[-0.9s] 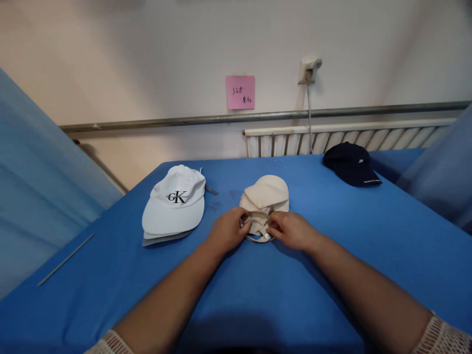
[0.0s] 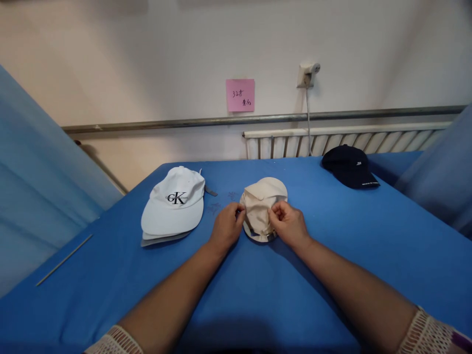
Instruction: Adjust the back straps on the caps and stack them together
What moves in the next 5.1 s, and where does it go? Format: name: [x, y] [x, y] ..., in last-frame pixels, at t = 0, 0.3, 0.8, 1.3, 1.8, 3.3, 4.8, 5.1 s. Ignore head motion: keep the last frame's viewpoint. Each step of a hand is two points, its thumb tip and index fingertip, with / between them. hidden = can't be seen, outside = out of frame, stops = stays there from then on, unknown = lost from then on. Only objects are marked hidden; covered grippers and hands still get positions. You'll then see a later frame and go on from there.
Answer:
beige baseball cap: [263, 206] [264, 207] [266, 208] [265, 202] [265, 212] [259, 213] stops
left hand: [244, 212]/[245, 211] [252, 215]/[249, 209] [249, 216]/[241, 212] [237, 210]/[236, 208] [241, 210]/[239, 204] [240, 209]/[239, 211] [235, 205]/[234, 208] [235, 208]/[234, 210]
right hand: [270, 212]/[272, 216] [273, 212]/[276, 217] [281, 203]/[283, 209] [287, 198]/[290, 206] [282, 205]/[284, 211] [271, 223]/[276, 224] [267, 237]/[269, 243] [265, 235]/[268, 241]

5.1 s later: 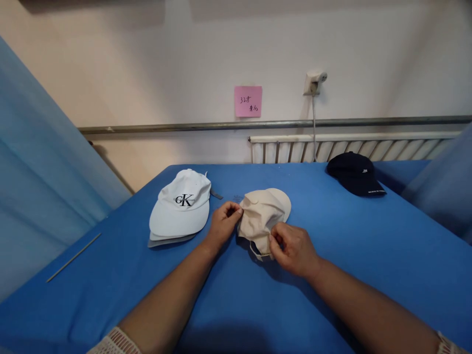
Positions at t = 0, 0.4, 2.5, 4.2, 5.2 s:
beige baseball cap: [263, 217] [262, 220] [251, 222] [424, 214] [418, 219]
left hand: [243, 211]/[241, 213] [242, 214]/[244, 213] [222, 220]/[222, 223] [237, 222]/[235, 225] [238, 224]/[237, 226]
right hand: [273, 239]/[276, 245] [271, 240]/[273, 245] [281, 197]/[283, 202] [462, 258]/outside [455, 268]/[466, 270]

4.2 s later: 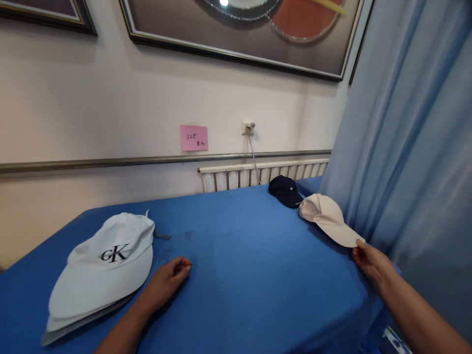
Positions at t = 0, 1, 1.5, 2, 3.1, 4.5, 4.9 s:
beige baseball cap: [328, 217] [326, 222] [330, 228] stops
white CK baseball cap: [108, 262] [108, 262] [108, 262] [108, 262] [227, 241] [208, 230] [203, 231]
left hand: [192, 267]/[191, 271] [194, 268]/[193, 271] [193, 271]/[193, 272] [171, 260]/[169, 257] [202, 227]/[207, 225] [214, 260]/[213, 264] [208, 263]/[211, 260]
right hand: [352, 242]/[356, 242] [350, 250]/[355, 250] [351, 258]/[358, 252] unknown

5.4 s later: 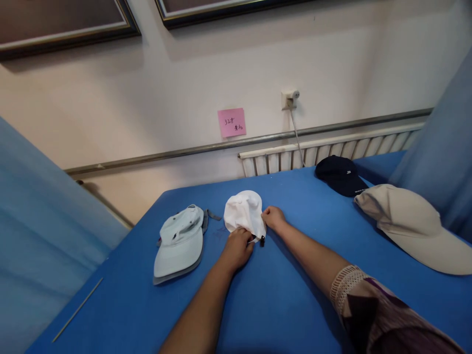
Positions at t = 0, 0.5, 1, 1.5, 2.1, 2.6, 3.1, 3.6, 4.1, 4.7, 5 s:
white CK baseball cap: [244, 213] [275, 213] [275, 211] [275, 210] [274, 210] [274, 211] [274, 210] [270, 207] stops
left hand: [252, 244]/[254, 245] [260, 244]/[265, 241] [264, 243]/[268, 244] [264, 240]/[267, 241] [264, 240]/[266, 242] [264, 241]/[266, 243] [264, 241]/[266, 243] [265, 235]/[265, 237] [267, 238]/[267, 241] [268, 241]/[270, 241] [267, 242]/[270, 238]

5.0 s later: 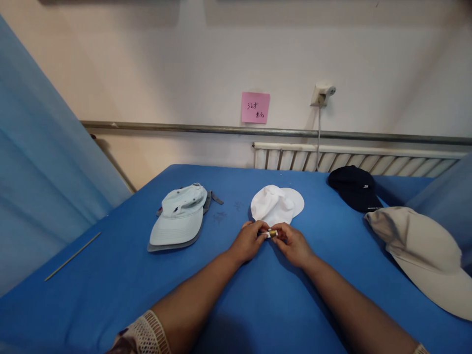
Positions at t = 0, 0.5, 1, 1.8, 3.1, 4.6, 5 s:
left hand: [268, 235]/[271, 232] [273, 245]/[275, 237] [270, 239]/[271, 235] [269, 233]/[270, 230] [269, 232]/[265, 226] [269, 230]/[264, 224] [272, 235]/[271, 228]
right hand: [274, 239]/[270, 232] [272, 237]/[274, 235] [276, 231]/[280, 231] [275, 233]/[273, 236] [274, 233]/[274, 231] [276, 229]/[275, 233] [281, 223]/[275, 230]

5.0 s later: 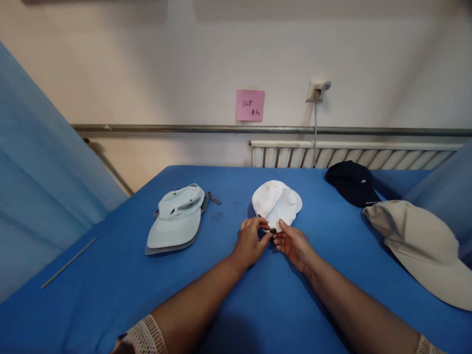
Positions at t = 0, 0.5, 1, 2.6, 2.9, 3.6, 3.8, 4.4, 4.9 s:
white CK baseball cap: [276, 204] [275, 204] [275, 204] [275, 217] [275, 213] [272, 224] [269, 225] [269, 226] [265, 223]
left hand: [270, 234]/[268, 226] [269, 235]/[270, 231] [267, 234]/[269, 230] [256, 222]/[252, 218] [248, 222]/[246, 218] [250, 218]/[251, 219] [246, 214]/[246, 216] [257, 223]/[256, 223] [245, 214]/[244, 219]
right hand: [278, 221]/[272, 229] [278, 230]/[273, 231] [279, 234]/[275, 230] [295, 219]/[298, 214] [301, 220]/[302, 214] [293, 229]/[293, 227] [288, 239]/[291, 236] [290, 230]/[292, 231] [301, 219]/[302, 215]

